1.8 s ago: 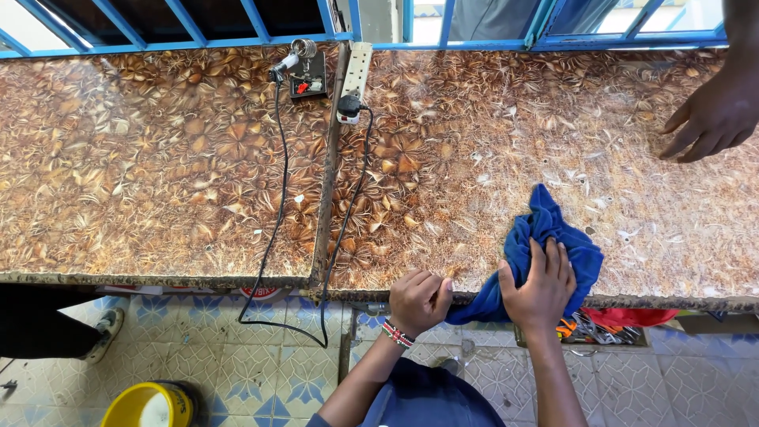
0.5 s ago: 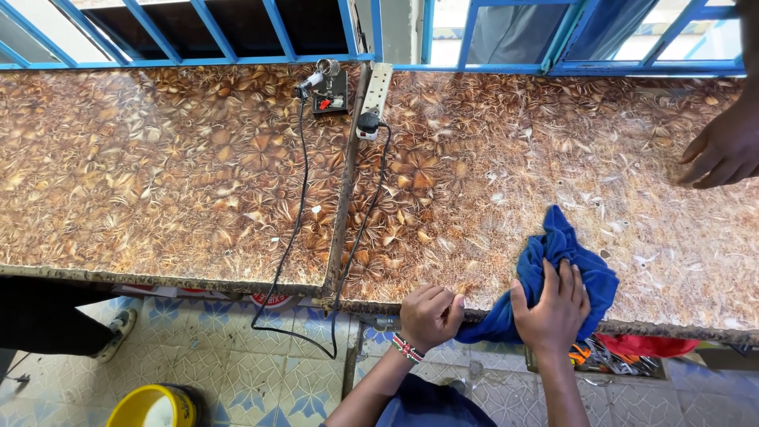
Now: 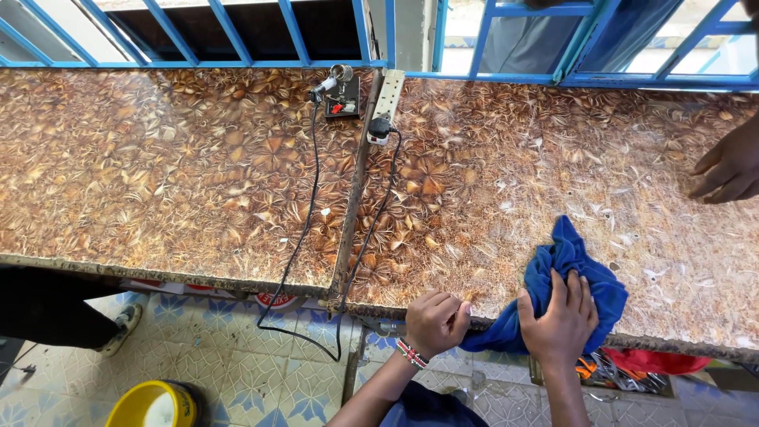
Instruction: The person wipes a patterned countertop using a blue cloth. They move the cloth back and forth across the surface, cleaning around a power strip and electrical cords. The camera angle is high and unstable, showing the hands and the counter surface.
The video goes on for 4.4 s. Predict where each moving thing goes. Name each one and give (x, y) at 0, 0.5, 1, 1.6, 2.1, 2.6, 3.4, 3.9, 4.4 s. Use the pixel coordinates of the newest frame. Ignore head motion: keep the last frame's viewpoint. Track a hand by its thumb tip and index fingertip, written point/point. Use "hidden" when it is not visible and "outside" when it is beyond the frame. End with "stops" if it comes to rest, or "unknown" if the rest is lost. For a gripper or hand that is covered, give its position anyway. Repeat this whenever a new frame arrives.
left hand: (469, 304)/(459, 319) (468, 304)/(458, 320) (466, 304)/(453, 323) (320, 278)/(336, 284) (330, 282)/(340, 280) stops

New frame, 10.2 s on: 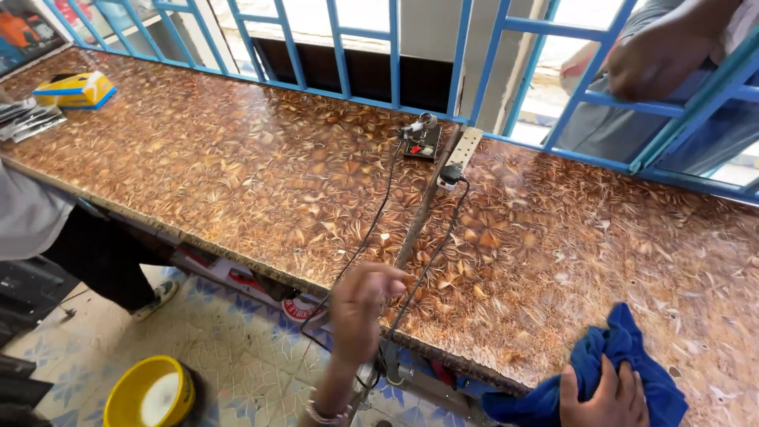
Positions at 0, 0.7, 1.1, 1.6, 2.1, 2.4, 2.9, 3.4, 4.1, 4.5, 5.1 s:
left hand: (375, 285)/(393, 292) (421, 302)/(423, 301) stops

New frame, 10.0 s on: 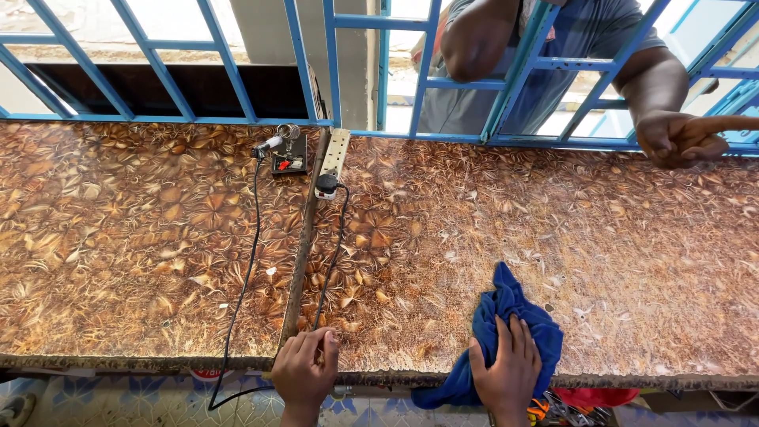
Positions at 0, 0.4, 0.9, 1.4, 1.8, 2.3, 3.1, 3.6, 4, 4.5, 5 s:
right hand: (472, 340)/(497, 316) (474, 340)/(498, 315) (487, 332)/(500, 314) stops

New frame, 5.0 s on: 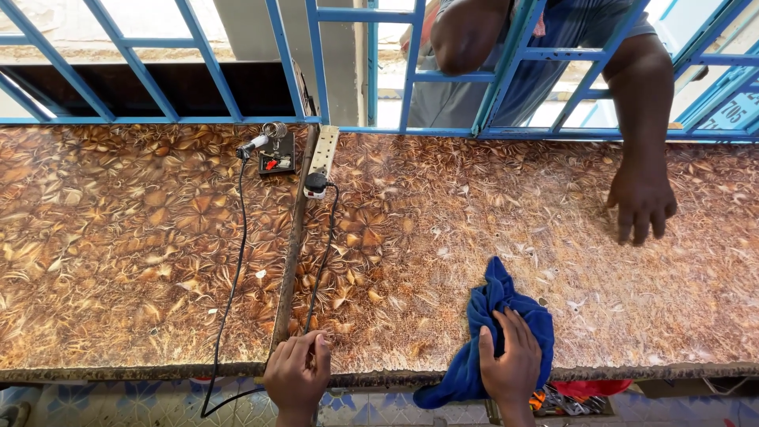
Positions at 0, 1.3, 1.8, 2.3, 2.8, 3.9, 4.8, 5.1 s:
blue cloth: (502, 329) (503, 326) (503, 326) (503, 326) (482, 328) stops
right hand: (483, 330)/(494, 312) (485, 329)/(496, 313) (485, 330)/(496, 313) (482, 328)/(496, 310) (446, 338)/(459, 297) (448, 332)/(460, 300) stops

